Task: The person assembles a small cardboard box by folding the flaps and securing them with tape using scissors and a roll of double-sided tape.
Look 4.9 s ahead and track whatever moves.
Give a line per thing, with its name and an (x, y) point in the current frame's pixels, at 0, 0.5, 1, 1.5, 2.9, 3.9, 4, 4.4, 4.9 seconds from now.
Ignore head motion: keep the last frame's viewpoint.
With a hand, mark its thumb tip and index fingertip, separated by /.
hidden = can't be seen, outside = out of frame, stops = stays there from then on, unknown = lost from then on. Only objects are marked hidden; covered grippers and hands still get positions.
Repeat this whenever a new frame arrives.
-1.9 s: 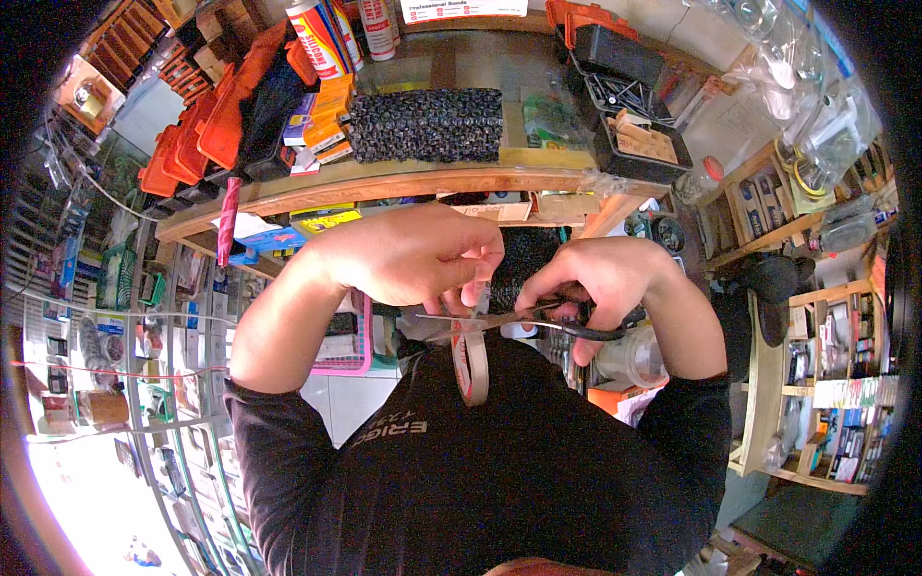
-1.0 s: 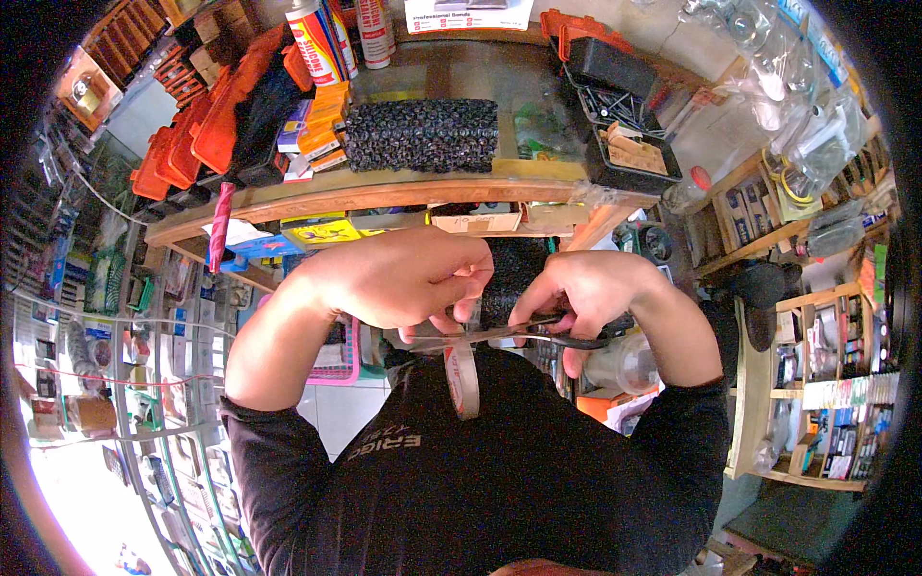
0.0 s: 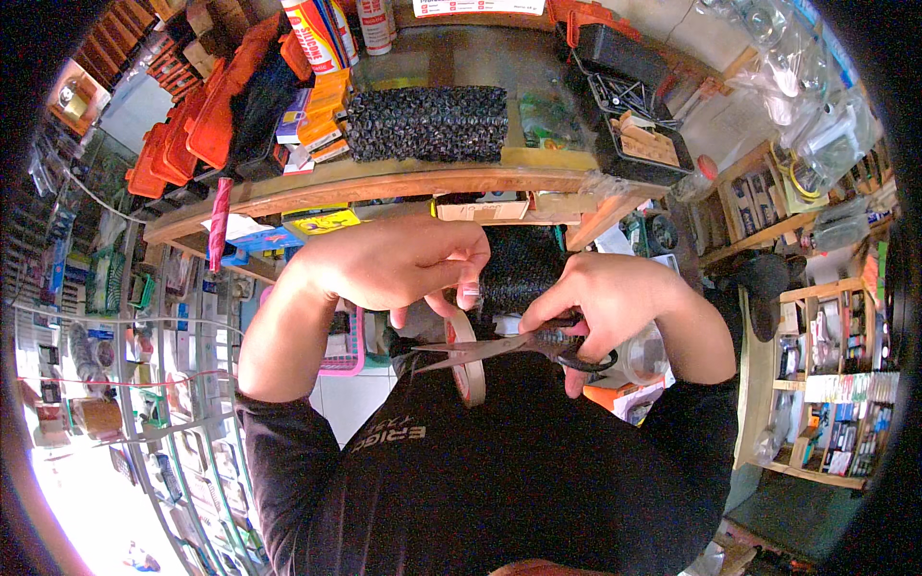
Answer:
black-handled scissors: (527, 343) (551, 349) (549, 344) (555, 358) (546, 140) stops
roll of tape: (465, 360) (455, 359) (459, 367) (459, 372) (436, 358) (550, 147) stops
left hand: (472, 273)/(467, 280) (470, 271)/(453, 279) (464, 279)/(456, 283) (461, 286)/(457, 293) (394, 275)/(402, 281) (365, 228)/(372, 232) (364, 228)/(367, 231) (383, 245)/(377, 235) (405, 257)/(403, 244)
right hand: (575, 396)/(540, 341) (599, 391)/(565, 339) (599, 387)/(555, 336) (604, 395)/(560, 341) (463, 379)/(465, 353) (527, 183)/(537, 172) (480, 208)/(489, 212) (412, 227)/(414, 255) (439, 228)/(432, 235)

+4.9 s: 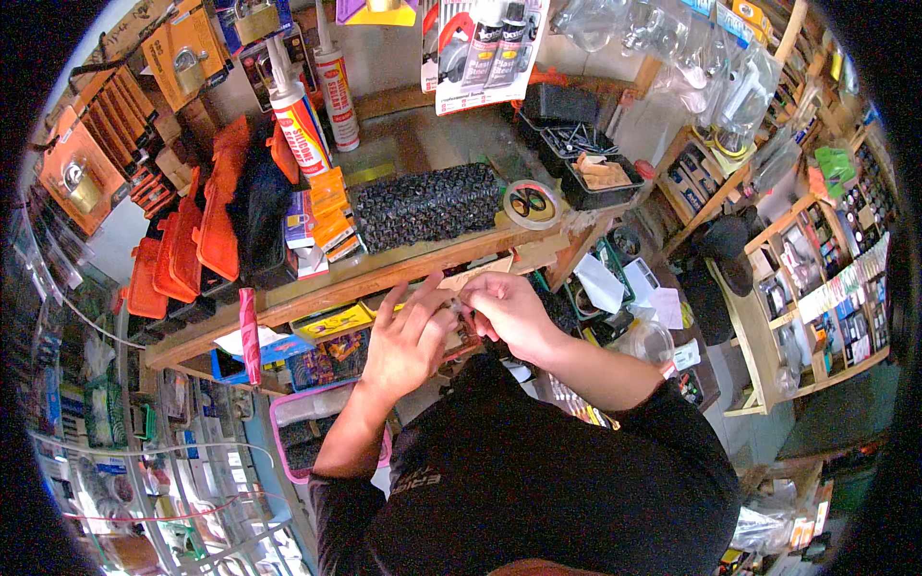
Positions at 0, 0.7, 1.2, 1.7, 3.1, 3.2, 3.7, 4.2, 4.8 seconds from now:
left hand: (447, 327)/(448, 315) (434, 251)/(434, 240) (438, 243)/(435, 241) (432, 231)/(431, 227) (426, 224)/(417, 192) (426, 225)/(417, 193) (427, 233)/(426, 199) (422, 229)/(418, 185) (422, 231)/(421, 190)
right hand: (467, 295)/(462, 303) (519, 285)/(515, 285) (526, 300)/(523, 300) (527, 299)/(525, 300) (451, 241)/(454, 232) (450, 240)/(454, 232) (451, 238)/(455, 232) (450, 231)/(451, 223) (444, 234)/(446, 224)

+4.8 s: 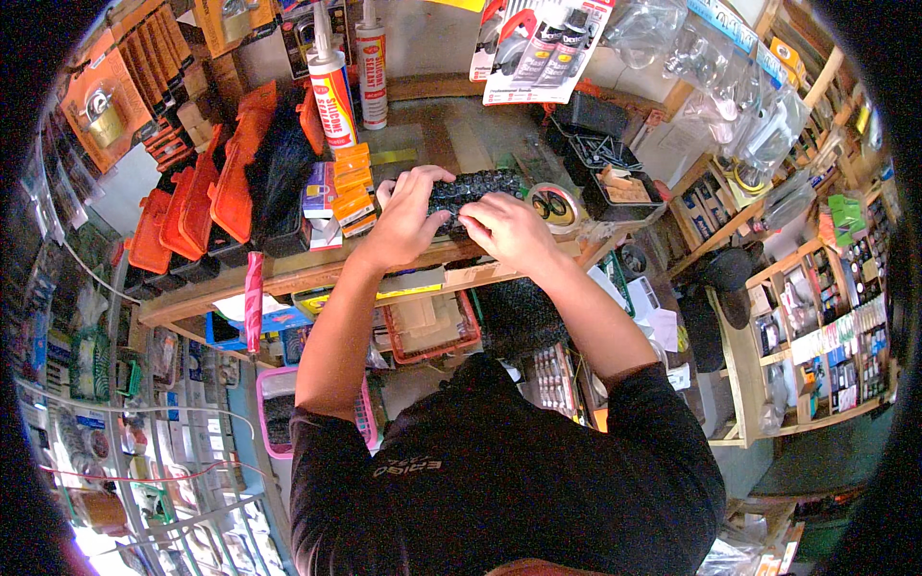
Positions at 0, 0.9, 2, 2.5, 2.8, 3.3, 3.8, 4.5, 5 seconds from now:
black bubble-wrapped package: (457, 200) (453, 200) (451, 197) (449, 196) (449, 194) (445, 193) (445, 194) (457, 183) (482, 251)
left hand: (443, 218)/(449, 178) (445, 219)/(446, 176) (439, 213)/(441, 171) (438, 213)/(439, 170) (436, 210)/(437, 169) (431, 204)/(430, 166) (436, 193)/(433, 160) (452, 213)/(442, 151) (470, 283)/(474, 217)
right hand: (465, 224)/(469, 215) (464, 202)/(475, 199) (463, 227)/(468, 195) (459, 227)/(461, 194) (460, 221)/(463, 199) (460, 221)/(461, 203) (466, 208)/(468, 186) (516, 235)/(521, 222) (534, 243)/(513, 233)

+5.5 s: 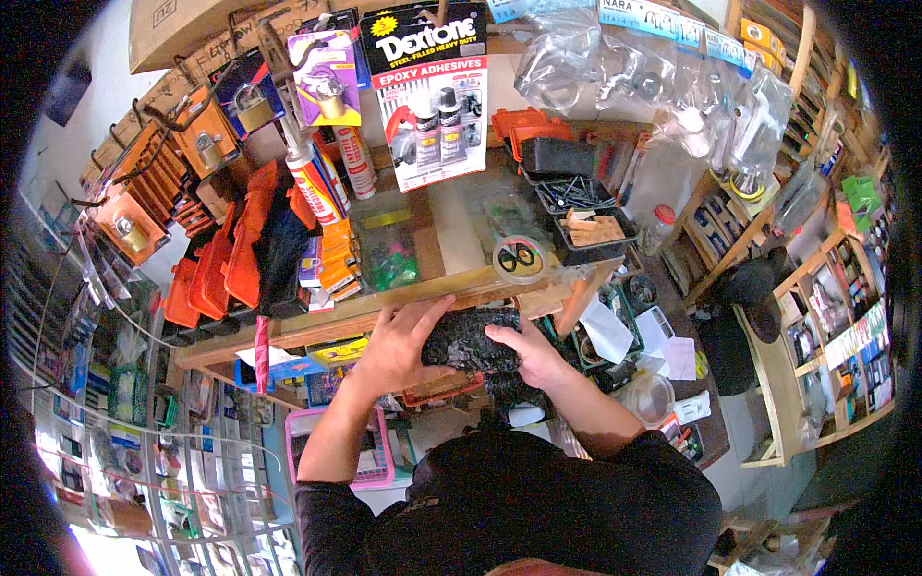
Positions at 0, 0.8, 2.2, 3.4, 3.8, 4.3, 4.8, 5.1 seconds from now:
black bubble-wrapped package: (461, 340) (399, 421) (327, 493) (360, 479) (349, 457) (351, 441) (338, 443) (338, 444)
left hand: (452, 372)/(449, 299) (421, 444)/(390, 428) (344, 497)/(334, 494) (365, 498)/(375, 484) (363, 482)/(359, 483) (385, 470)/(374, 472) (382, 471)/(374, 473) (372, 478)/(365, 480)
right hand: (489, 329)/(483, 312) (443, 418)/(434, 399) (340, 499)/(328, 471) (378, 484)/(356, 460) (365, 466)/(352, 438) (364, 447)/(357, 424) (354, 449)/(338, 431) (354, 450)/(338, 433)

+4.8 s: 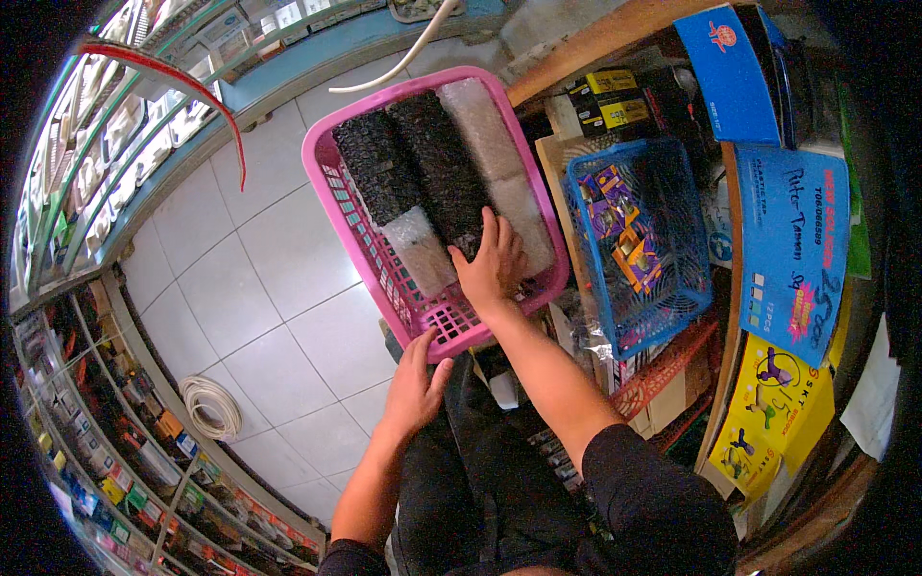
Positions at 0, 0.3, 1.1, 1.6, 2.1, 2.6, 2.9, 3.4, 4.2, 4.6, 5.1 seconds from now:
black bubble-wrapped package: (458, 209) (458, 210) (464, 227) (472, 235) stops
flattened cardboard box: hidden hidden hidden hidden hidden hidden hidden (680, 444) (678, 401) (684, 411) (685, 489)
left hand: (447, 362)/(430, 329) (417, 334)/(402, 308) (411, 230)/(379, 211) (441, 369)/(430, 336) (426, 357)/(429, 328) (421, 359)/(426, 325) (419, 353)/(427, 322) (483, 450)/(506, 442) (488, 502)/(508, 500) (391, 514)/(399, 502) (369, 570)/(370, 558)
right hand: (456, 249)/(491, 209) (455, 251)/(487, 211) (464, 266)/(493, 231) (471, 321)/(494, 288) (469, 346)/(491, 310) (481, 357)/(499, 322) (503, 369)/(522, 343) (544, 486)/(561, 481) (645, 408)/(663, 399) (663, 422)/(672, 416) (667, 493)/(679, 494)

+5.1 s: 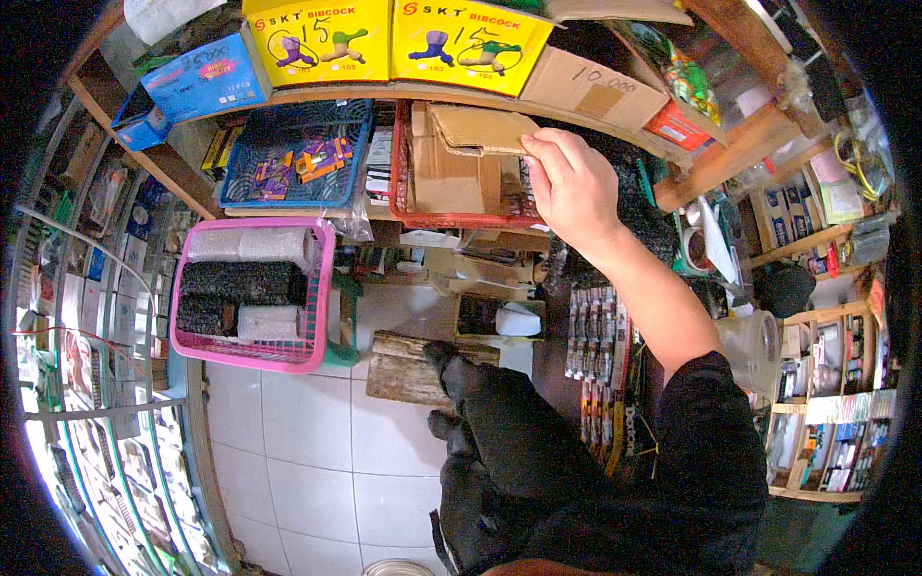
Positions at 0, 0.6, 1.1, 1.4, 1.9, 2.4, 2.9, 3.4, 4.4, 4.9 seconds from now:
flattened cardboard box: (483, 131) (607, 135) (595, 121) (596, 116) (605, 115) (599, 154) (557, 157) (562, 212) (650, 135) outside
brown cardboard piece: (458, 176) (458, 176) (458, 176) (458, 176) (484, 164) (481, 161) (473, 159) (484, 144) hidden hidden
left hand: (272, 516)/(238, 487) outside unknown
right hand: (533, 161)/(529, 142) (649, 172)/(659, 153) (642, 152)/(651, 137) (634, 150)/(642, 134) (640, 163)/(653, 148) (648, 194)/(654, 184) (620, 144)/(610, 148) (588, 197)/(572, 201) (704, 192)/(686, 182) (748, 97)/(725, 88)

